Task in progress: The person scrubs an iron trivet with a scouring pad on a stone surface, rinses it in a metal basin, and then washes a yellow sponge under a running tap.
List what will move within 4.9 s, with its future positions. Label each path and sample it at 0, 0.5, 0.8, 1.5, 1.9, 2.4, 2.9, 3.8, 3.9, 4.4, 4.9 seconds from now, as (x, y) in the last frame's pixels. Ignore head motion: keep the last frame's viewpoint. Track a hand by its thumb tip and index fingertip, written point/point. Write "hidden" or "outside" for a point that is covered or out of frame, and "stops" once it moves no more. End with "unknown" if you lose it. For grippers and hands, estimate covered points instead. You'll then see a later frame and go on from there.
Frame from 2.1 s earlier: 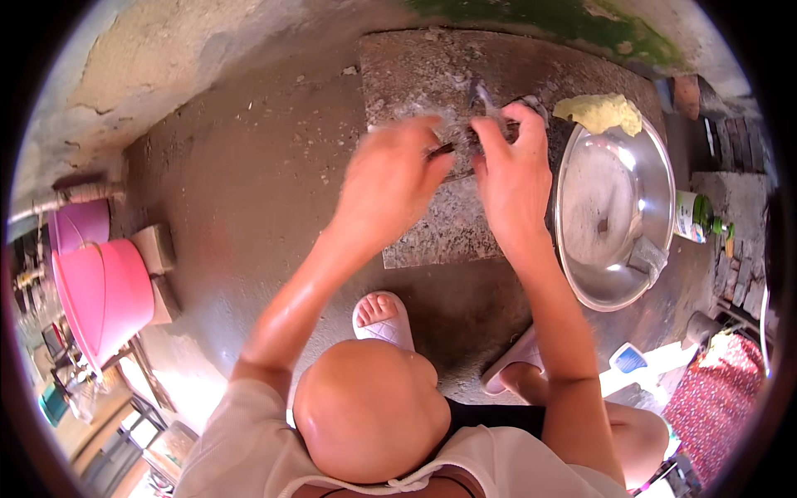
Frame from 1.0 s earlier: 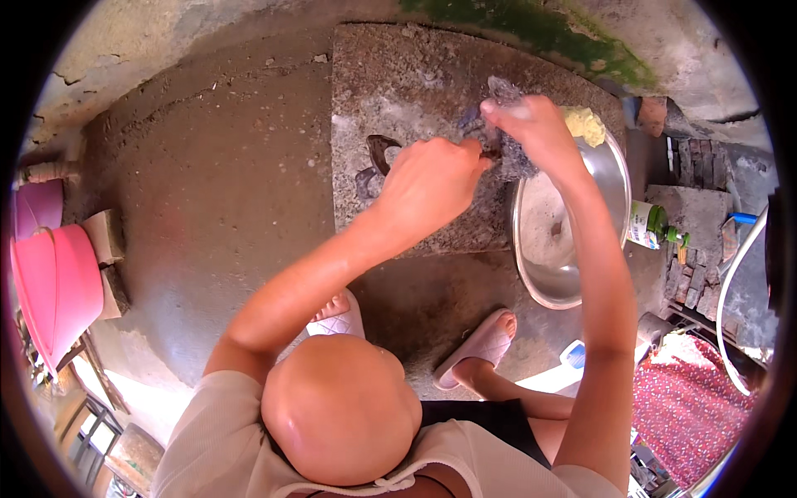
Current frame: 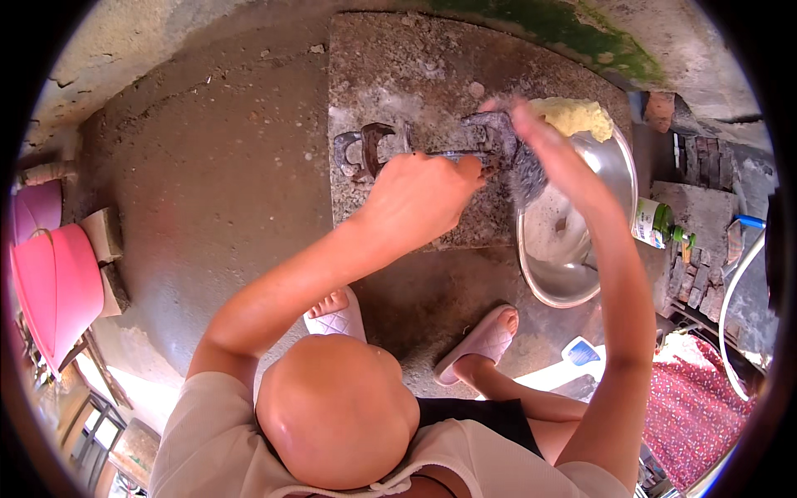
round iron trivet: (423, 149) (420, 127) (424, 130) (427, 135) (418, 137) (417, 150) (424, 159) (444, 165) (437, 161) (417, 138) (407, 125)
steel wool scouring pad: (526, 162) (503, 122) (481, 122) (491, 108) (502, 119) (453, 124) (439, 126) (477, 120) (472, 130) (415, 154) (451, 109)
left hand: (472, 183)/(453, 179) (449, 143)/(443, 148) (439, 158)/(439, 160) (422, 149)/(420, 136) (427, 146)/(420, 118) (427, 138)/(421, 122) (401, 131)/(408, 118) (402, 126)/(407, 133) (398, 125)/(407, 128) (397, 123)/(397, 105) (386, 169)/(387, 184)
right hand: (518, 106)/(494, 111) (500, 85)/(512, 93) (474, 117)/(483, 113) (479, 94)/(486, 93) (481, 106)/(492, 101) (452, 137)/(444, 117) (437, 118)/(438, 95) (472, 117)/(481, 104) (447, 126)/(470, 110) (415, 154)/(414, 133) (454, 120)/(449, 96)

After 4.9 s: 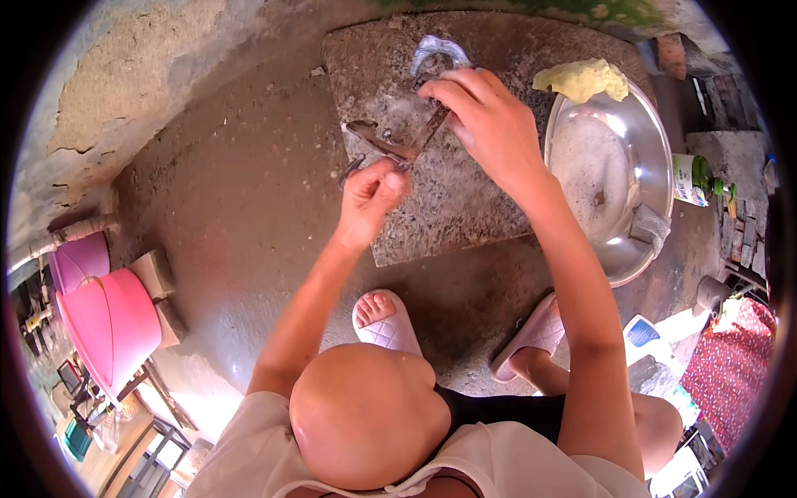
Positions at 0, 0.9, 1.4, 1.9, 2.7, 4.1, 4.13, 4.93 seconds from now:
round iron trivet: (408, 124) (389, 137) (406, 141) (390, 137) (521, 110) (495, 159) (492, 160) (507, 179)
steel wool scouring pad: (446, 100) (456, 67) (535, 77) (478, 114) (555, 51) (520, 158) (523, 159) (556, 138)
left hand: (396, 172)/(403, 186) (436, 129)/(418, 133) (460, 146)/(441, 149) (432, 135)/(414, 139) (491, 89)/(477, 118) (526, 184)/(512, 186) (525, 183)/(513, 184) (530, 180)/(533, 197)
right hand: (452, 110)/(439, 88) (437, 49)/(446, 47) (471, 37)/(483, 49) (456, 118)/(473, 103) (557, 46)/(555, 43) (500, 142)/(519, 137) (502, 147)/(521, 139) (531, 152)/(558, 116)

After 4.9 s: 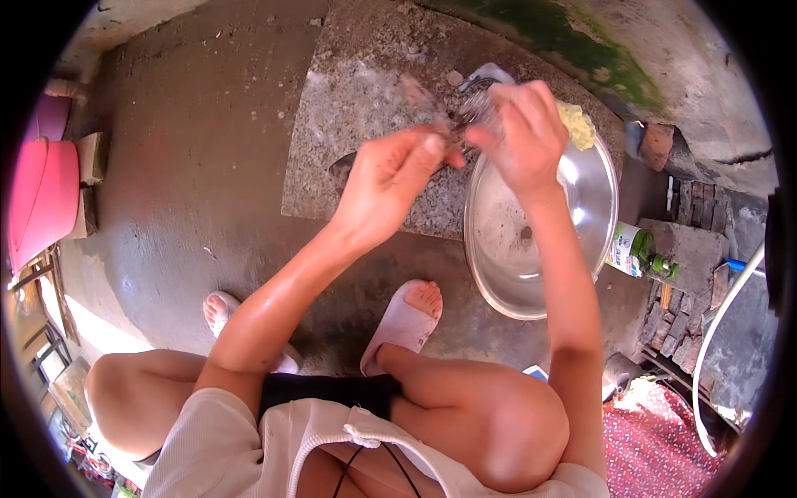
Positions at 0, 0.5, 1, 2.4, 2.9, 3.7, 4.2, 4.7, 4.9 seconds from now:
round iron trivet: (421, 134) (436, 123) (420, 125) (398, 155) (407, 124) (419, 119) (411, 112) (406, 115) (412, 113)
steel wool scouring pad: (486, 118) (491, 83) (514, 112) (498, 145) (482, 135) (539, 111) (448, 132) (465, 89) (508, 90)
left hand: (442, 137)/(443, 165) (406, 128)/(410, 167) (396, 155)/(381, 170) (465, 184)/(441, 175) (448, 139)/(436, 130) (426, 152)/(408, 148) (415, 135)/(397, 149) (407, 136)/(390, 153) (409, 137)/(392, 154)
right hand: (455, 121)/(496, 102) (463, 88)/(472, 86) (495, 84)/(496, 73) (459, 112)/(466, 114) (478, 84)/(467, 68) (529, 60)/(543, 53) (468, 110)/(467, 101) (471, 89)/(471, 83) (483, 88)/(480, 84)

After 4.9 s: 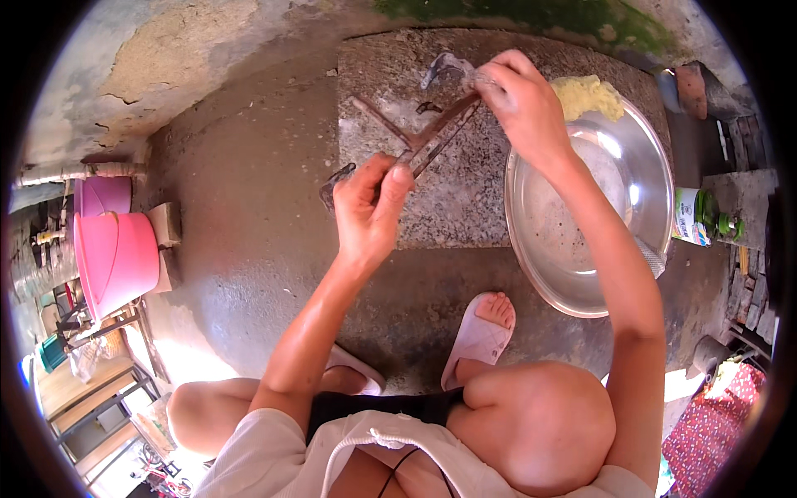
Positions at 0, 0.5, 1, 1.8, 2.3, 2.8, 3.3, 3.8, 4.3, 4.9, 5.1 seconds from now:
round iron trivet: (408, 141) (413, 148) (427, 136) (390, 143) (405, 153) (414, 142) (433, 134) (415, 161) (406, 153) (406, 140) (406, 153)
steel wool scouring pad: (488, 87) (447, 119) (475, 87) (418, 119) (441, 106) (467, 95) (443, 110) (420, 124) (433, 101) (450, 90) (453, 120)
left hand: (409, 164)/(405, 181) (408, 162)/(409, 183) (374, 137)/(351, 132) (396, 146)/(391, 186) (400, 147)/(393, 192) (400, 148)/(395, 194) (400, 127)/(406, 144) (387, 136)/(389, 177) (382, 145)/(382, 192) (370, 148)/(373, 203) (362, 162)/(371, 213)
right hand: (464, 95)/(461, 92) (445, 111)/(446, 106) (459, 104)/(467, 82) (439, 111)/(420, 97) (445, 105)/(431, 96) (459, 95)/(447, 80) (453, 114)/(434, 101) (433, 111)/(407, 98) (436, 100)/(418, 92) (431, 88)/(451, 82) (430, 109)/(448, 107)

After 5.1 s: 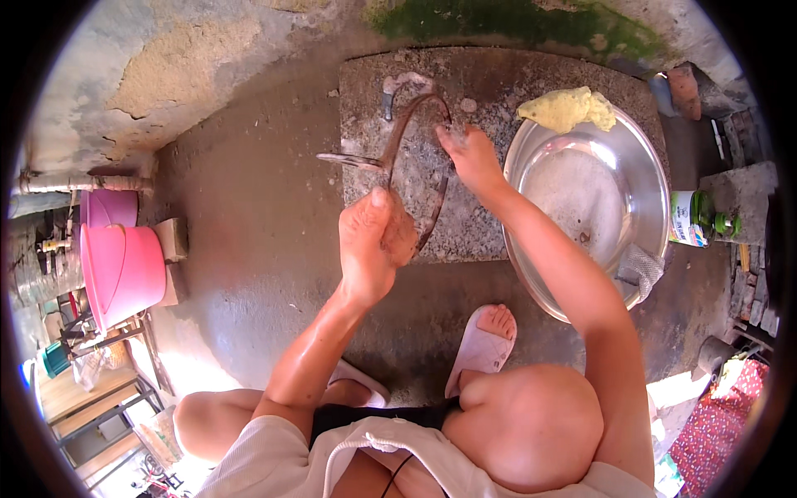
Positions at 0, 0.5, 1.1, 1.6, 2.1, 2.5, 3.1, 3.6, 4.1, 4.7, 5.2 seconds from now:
round iron trivet: (411, 168) (411, 147) (417, 151) (418, 166) (406, 183) (397, 183) (364, 170) (421, 189) (450, 198) (393, 191) (417, 213)
steel wool scouring pad: (456, 134) (443, 174) (437, 203) (500, 176) (462, 123) (429, 152) (412, 155) (418, 165) (456, 128) (415, 171) (450, 172)
left hand: (370, 178)/(378, 225) (377, 171)/(380, 219) (420, 153)/(425, 192) (439, 199)/(426, 200) (424, 235)/(428, 222) (352, 127)/(366, 124) (376, 141)/(396, 147) (380, 156)/(399, 160) (394, 168)/(404, 168) (384, 168)/(410, 172) (381, 180)/(408, 183)
right hand: (434, 124)/(451, 123) (435, 161)/(435, 149) (415, 194)/(415, 187) (501, 185)/(497, 153) (465, 129)/(472, 104) (445, 158)/(425, 139) (432, 147)/(399, 111) (396, 150)/(400, 124) (423, 146)/(432, 103) (432, 159)/(411, 144) (421, 173)/(424, 148)

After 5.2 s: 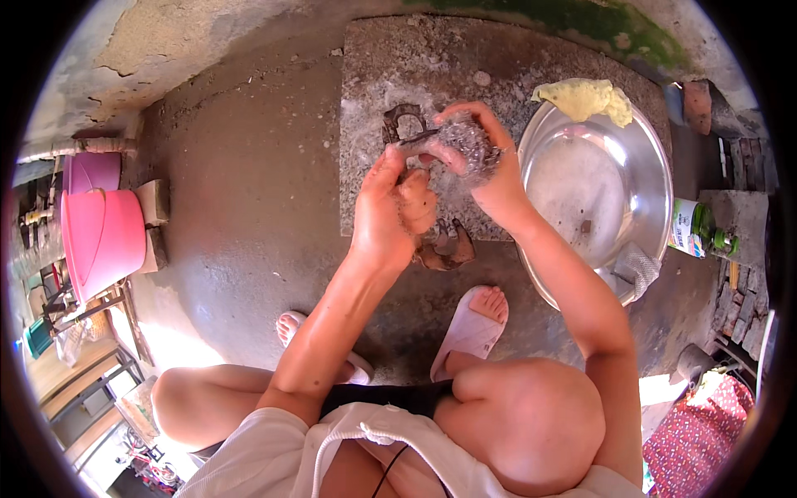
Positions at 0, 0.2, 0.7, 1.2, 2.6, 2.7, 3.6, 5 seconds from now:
round iron trivet: (427, 187) (417, 166) (418, 164) (434, 154) (436, 158) (438, 158) (438, 170) (424, 169)
steel wool scouring pad: (468, 147) (464, 173) (433, 95) (470, 50) (520, 101) (483, 138) (526, 120) (422, 114)
left hand: (391, 147)/(420, 153) (350, 131)/(383, 119) (388, 135)/(418, 149) (410, 151)/(437, 177) (396, 132)/(420, 161) (379, 124)/(404, 153) (390, 132)/(409, 164) (406, 135)/(423, 143)
right hand: (437, 144)/(442, 117) (441, 167)/(445, 149) (425, 109)/(397, 83) (452, 56)/(454, 33) (458, 111)/(467, 81) (454, 120)/(461, 89) (482, 109)/(475, 89) (434, 112)/(390, 77)

